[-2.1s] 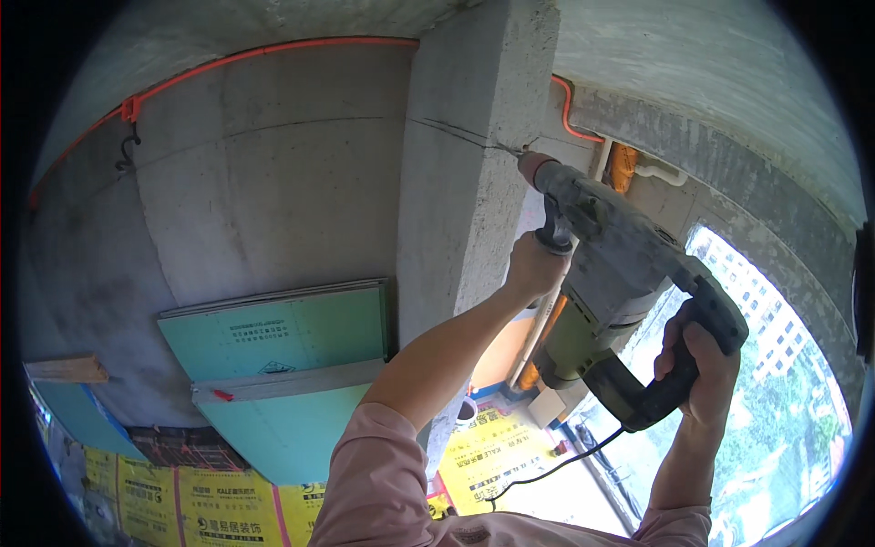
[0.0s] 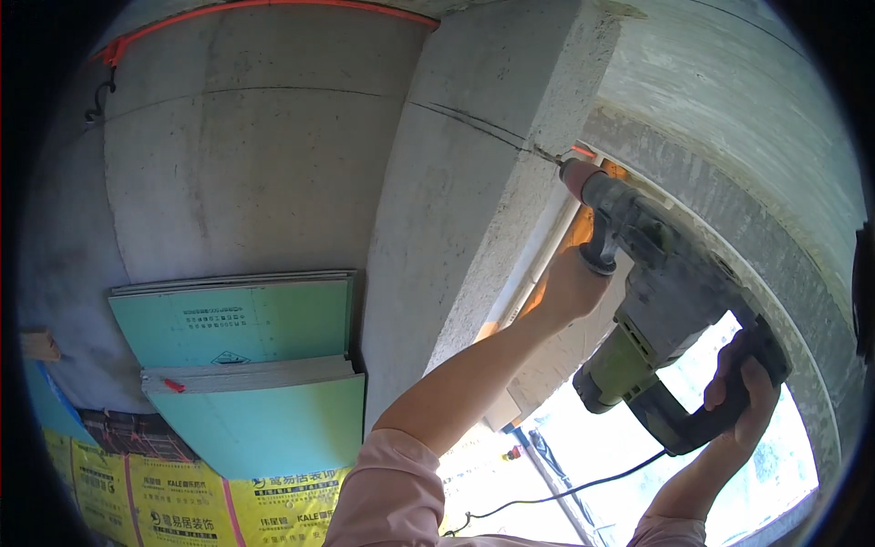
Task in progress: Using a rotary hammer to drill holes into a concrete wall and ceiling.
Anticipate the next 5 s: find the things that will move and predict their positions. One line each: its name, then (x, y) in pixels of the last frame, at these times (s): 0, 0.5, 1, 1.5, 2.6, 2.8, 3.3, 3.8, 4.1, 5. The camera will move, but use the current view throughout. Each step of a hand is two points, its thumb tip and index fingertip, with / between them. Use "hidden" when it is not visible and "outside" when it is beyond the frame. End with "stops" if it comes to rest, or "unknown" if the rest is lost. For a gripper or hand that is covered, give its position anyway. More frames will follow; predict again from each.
left hand: (609, 264)/(596, 267) (620, 263)/(611, 266) (623, 262)/(614, 264) (617, 261)/(608, 267) (623, 258)/(613, 261) (623, 259)/(613, 261) (621, 257)/(612, 260) (621, 255)/(612, 258) stops

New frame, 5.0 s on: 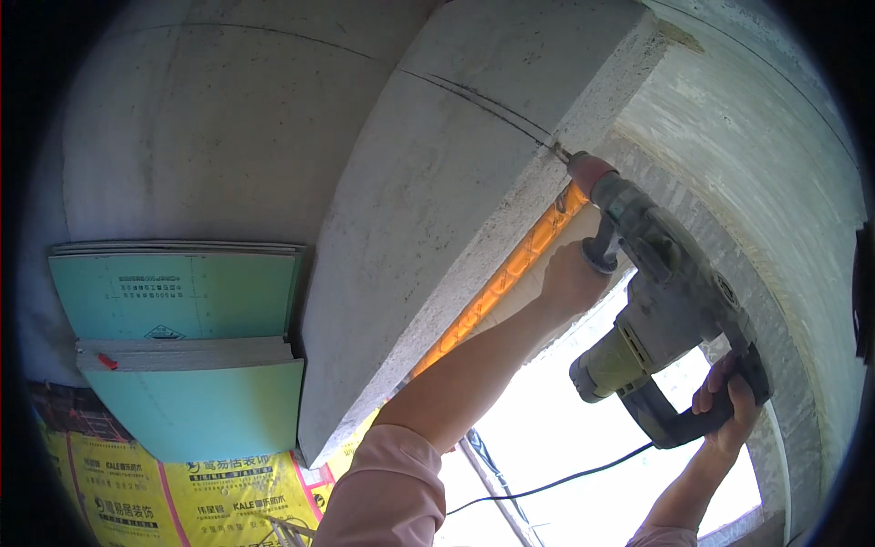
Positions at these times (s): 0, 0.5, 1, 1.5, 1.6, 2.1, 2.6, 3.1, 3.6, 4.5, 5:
grey and green rotary hammer: (666, 284) (665, 283) (662, 282) (650, 279) (646, 279) (646, 312) (442, 498) (378, 533) (366, 532) (389, 544) (389, 546)
left hand: (611, 260)/(598, 263) (606, 259)/(594, 263) (605, 257)/(592, 261) (593, 248)/(577, 249) (593, 244)/(572, 250) (596, 279)/(573, 283) (412, 474)/(411, 458) (354, 516)/(352, 505) (329, 517)/(331, 509) (384, 542)/(379, 534) (381, 543)/(373, 532)
right hand: (735, 377)/(726, 363) (735, 377)/(726, 358) (734, 367)/(725, 352) (723, 348)/(716, 339) (721, 343)/(713, 335) (712, 396)/(706, 371) (500, 543)/(495, 526) outside/(438, 546) outside outside outside/(456, 544)

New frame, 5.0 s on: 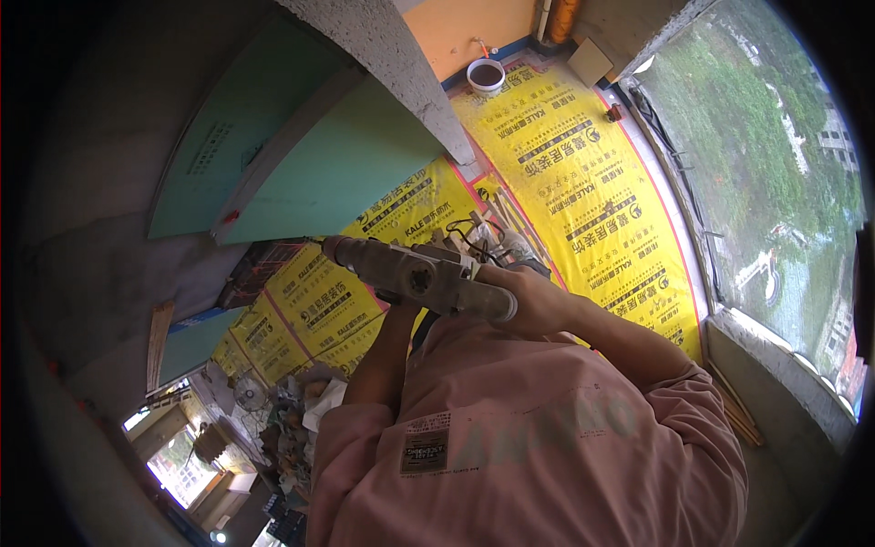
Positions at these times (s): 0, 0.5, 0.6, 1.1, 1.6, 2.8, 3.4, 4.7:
grey and green rotary hammer: (420, 278) (455, 264) (464, 261) (466, 271) (489, 248) (400, 282) (351, 262) (290, 264)
left hand: (440, 265)/(440, 248) (445, 250)/(433, 235) (446, 248)/(433, 233) (454, 261)/(440, 242) (462, 246)/(449, 225) (389, 280)/(383, 263) (346, 254)/(348, 246) (303, 250)/(310, 238)
right hand: (491, 325)/(473, 287) (508, 301)/(502, 277) (512, 298)/(508, 277) (522, 307)/(517, 282) (548, 286)/(545, 265) (447, 315)/(439, 291) (354, 303)/(354, 282) (305, 301)/(305, 281)

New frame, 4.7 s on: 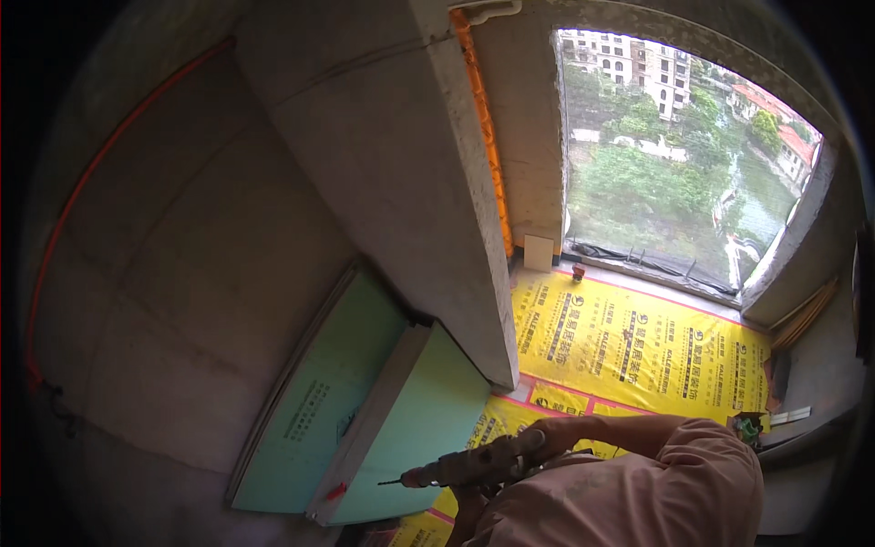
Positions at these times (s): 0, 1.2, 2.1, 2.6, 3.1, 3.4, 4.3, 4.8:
grey and green rotary hammer: (479, 465) (462, 472) (413, 503) (405, 480) (347, 494) (299, 452) (335, 425) (349, 449)
left hand: (476, 458)/(473, 450) (445, 480)/(438, 471) (407, 507)/(409, 497) (393, 495)/(399, 485) (366, 491)/(372, 482) (355, 484)/(363, 482) (324, 417)/(337, 418) (319, 423)/(323, 428)
right hand: (530, 463)/(517, 453) (513, 464)/(495, 449) (447, 496)/(435, 479) (434, 465)/(420, 455) (329, 501)/(321, 486) (308, 453)/(303, 441) (344, 413)/(336, 400) (402, 476)/(394, 465)

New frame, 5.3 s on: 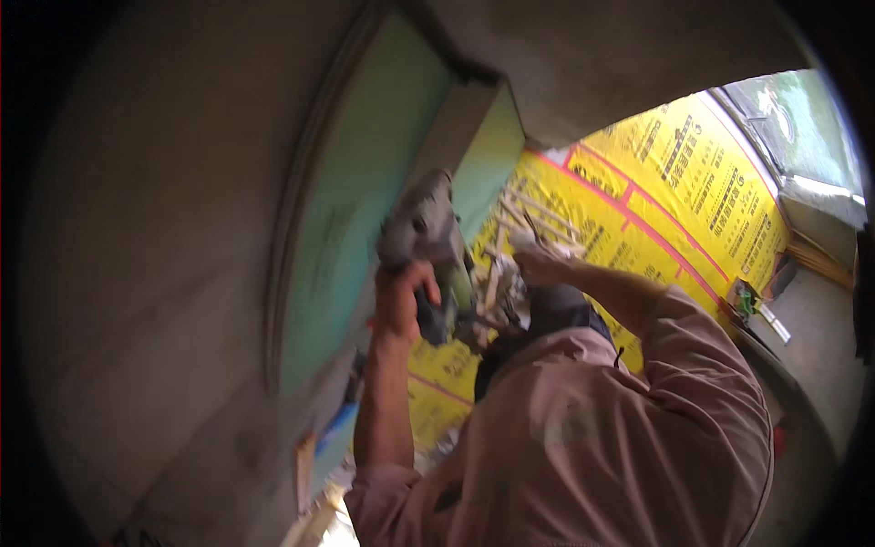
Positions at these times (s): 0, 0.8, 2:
grey and green rotary hammer: (431, 253) (264, 377) hidden
left hand: (425, 271)/(422, 292) outside unknown
right hand: (522, 278)/(513, 266) outside unknown

